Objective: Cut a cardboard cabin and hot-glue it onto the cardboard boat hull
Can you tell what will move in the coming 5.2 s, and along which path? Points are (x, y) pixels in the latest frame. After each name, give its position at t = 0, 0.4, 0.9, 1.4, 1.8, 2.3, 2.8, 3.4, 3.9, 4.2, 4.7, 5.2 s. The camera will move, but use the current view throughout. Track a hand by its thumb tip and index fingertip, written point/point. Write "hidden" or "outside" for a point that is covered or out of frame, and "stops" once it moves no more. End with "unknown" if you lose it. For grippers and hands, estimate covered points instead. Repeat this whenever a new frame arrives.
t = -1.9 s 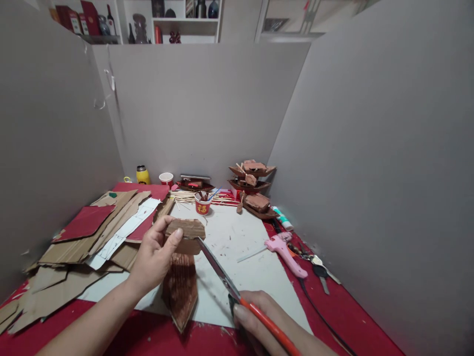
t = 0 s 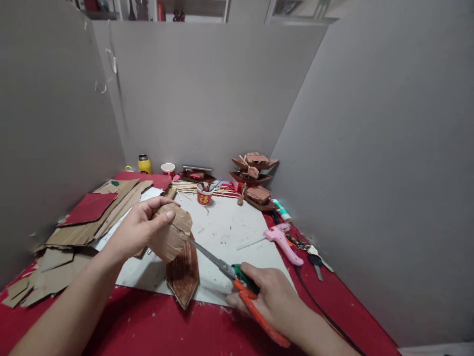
scissors with orange and green handles: (233, 274) (246, 262) (289, 250) (246, 261) (235, 259) (233, 265) (229, 276) (233, 272) (235, 274) (235, 273) (237, 270) (240, 268)
small rounded cardboard piece: (172, 233) (187, 249) (230, 281) (183, 216) (184, 220) (184, 229) (178, 235) (179, 232) (181, 232) (182, 233) (184, 231) (179, 227)
left hand: (179, 212)/(179, 210) (197, 225)/(195, 222) (231, 279)/(233, 263) (184, 219)/(187, 209) (184, 224)/(184, 212) (188, 235)/(186, 221) (183, 233)/(181, 223) (181, 229)/(181, 216) (179, 230)/(179, 218) (184, 236)/(185, 221) (191, 237)/(191, 226) (180, 231)/(181, 218)
right hand: (230, 295)/(252, 293) (236, 277)/(231, 279) (253, 270)/(247, 256) (240, 278)/(257, 277) (229, 275)/(247, 271) (228, 283)/(246, 276) (224, 296)/(244, 295) (228, 293)/(249, 291) (226, 292)/(253, 294) (228, 293)/(251, 290) (229, 290)/(258, 289) (234, 293)/(257, 285)

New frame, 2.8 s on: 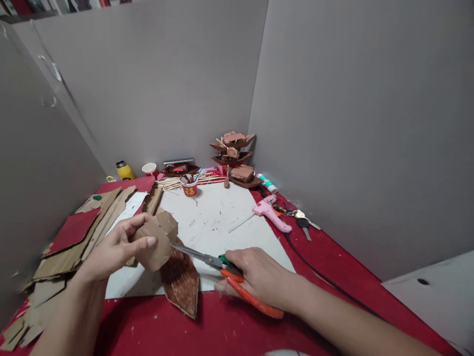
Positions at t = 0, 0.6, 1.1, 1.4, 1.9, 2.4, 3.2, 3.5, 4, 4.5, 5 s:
scissors with orange and green handles: (221, 265) (223, 260) (224, 262) (225, 261) (226, 257) (229, 255) (228, 255) (226, 260) (228, 261) stops
small rounded cardboard piece: (157, 240) (158, 237) (161, 237) (162, 237) (162, 235) (156, 232) (168, 233) (166, 236) (165, 238) (167, 239) (167, 244)
left hand: (160, 238)/(160, 227) (158, 235)/(159, 221) (158, 236)/(157, 222) (163, 240)/(164, 224) (169, 239)/(170, 228) (157, 236)/(159, 222) (169, 240)/(172, 225) (168, 244)/(173, 232) (169, 240)/(174, 231) (169, 240)/(175, 228) (170, 245)/(176, 232)
right hand: (218, 286)/(237, 279) (220, 282)/(240, 275) (218, 282)/(244, 276) (220, 283)/(242, 273) (220, 279)/(248, 270) (226, 280)/(246, 267) (228, 273)/(244, 267) (226, 279)/(244, 272) (229, 284)/(247, 275) (228, 284)/(249, 274) (227, 286)/(249, 279)

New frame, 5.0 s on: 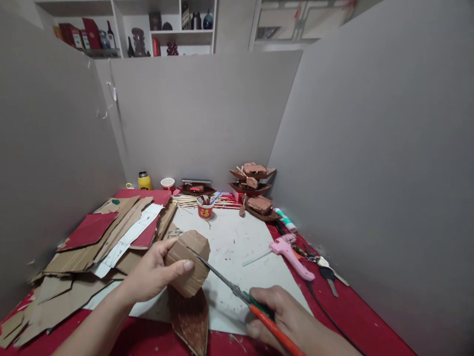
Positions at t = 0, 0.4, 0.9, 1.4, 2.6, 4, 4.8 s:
scissors with orange and green handles: (247, 300) (246, 299) (245, 301) (242, 303) (241, 296) (241, 314) (240, 308)
small rounded cardboard piece: (189, 262) (190, 267) (191, 267) (191, 274) (187, 263) (174, 284) (173, 280)
left hand: (194, 264)/(198, 251) (193, 267)/(199, 253) (194, 268)/(198, 258) (197, 275)/(199, 269) (195, 271)/(191, 274) (182, 295)/(187, 272) (184, 290)/(190, 258)
right hand: (244, 328)/(269, 325) (242, 326)/(262, 326) (241, 330)/(262, 328) (239, 331)/(260, 334) (240, 325)/(257, 316) (238, 348)/(261, 334) (236, 339)/(257, 329)

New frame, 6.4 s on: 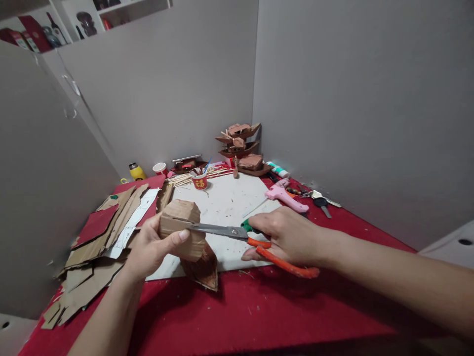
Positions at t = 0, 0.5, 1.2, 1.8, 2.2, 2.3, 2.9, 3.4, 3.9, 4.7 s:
scissors with orange and green handles: (247, 235) (242, 235) (247, 241) (247, 240) (250, 243) (247, 240) (243, 225) (251, 226) (265, 228) (265, 228)
small rounded cardboard piece: (182, 228) (180, 228) (192, 234) (193, 233) (195, 235) (192, 234) (170, 210) (184, 216) stops
left hand: (188, 232)/(187, 216) (184, 229)/(188, 217) (185, 231)/(191, 212) (184, 222)/(191, 219) (185, 222)/(188, 231) (180, 218)/(183, 225) (158, 207)/(161, 211) (180, 219)/(186, 213) (180, 222)/(186, 225) (179, 227)/(185, 227)
right hand: (240, 255)/(264, 245) (240, 256)/(260, 244) (240, 259)/(262, 250) (242, 262)/(266, 250) (244, 264)/(272, 250) (246, 260)/(272, 249) (247, 225)/(251, 221) (194, 216)/(197, 219) (191, 220)/(201, 227) (181, 222)/(196, 236)

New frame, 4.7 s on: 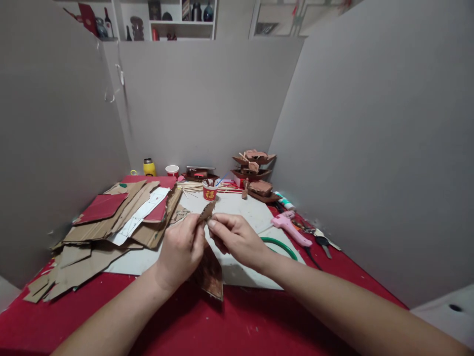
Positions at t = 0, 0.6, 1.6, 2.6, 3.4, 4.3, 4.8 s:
small rounded cardboard piece: (207, 216) (177, 199) (233, 212) (228, 227) (238, 242) (224, 239) (199, 240)
left hand: (200, 225)/(207, 228) (172, 189)/(172, 191) (212, 218)/(211, 218) (225, 237)/(222, 237) (237, 254)/(231, 246) (223, 248)/(222, 239) (191, 246)/(192, 240)

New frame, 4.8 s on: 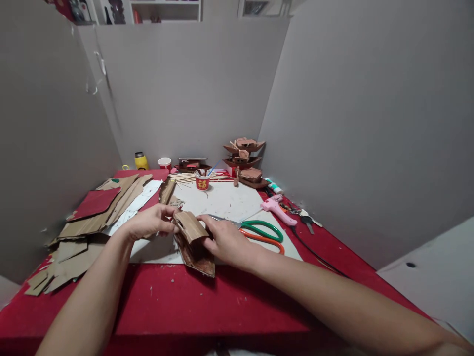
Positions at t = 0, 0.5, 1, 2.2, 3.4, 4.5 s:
small rounded cardboard piece: (190, 227) (191, 231) (194, 233) (210, 230) stops
brown cardboard boat hull: (196, 251) (196, 251) (202, 250) (217, 239) stops
left hand: (182, 232)/(183, 228) (178, 238)/(184, 232) (178, 241)/(183, 237) (202, 228)/(198, 227) (200, 235)/(199, 236) (199, 231)/(200, 230)
right hand: (206, 239)/(194, 221) (207, 240)/(197, 221) (211, 235)/(195, 221) (224, 231)/(205, 217) (229, 233)/(223, 229) (228, 234)/(223, 232)

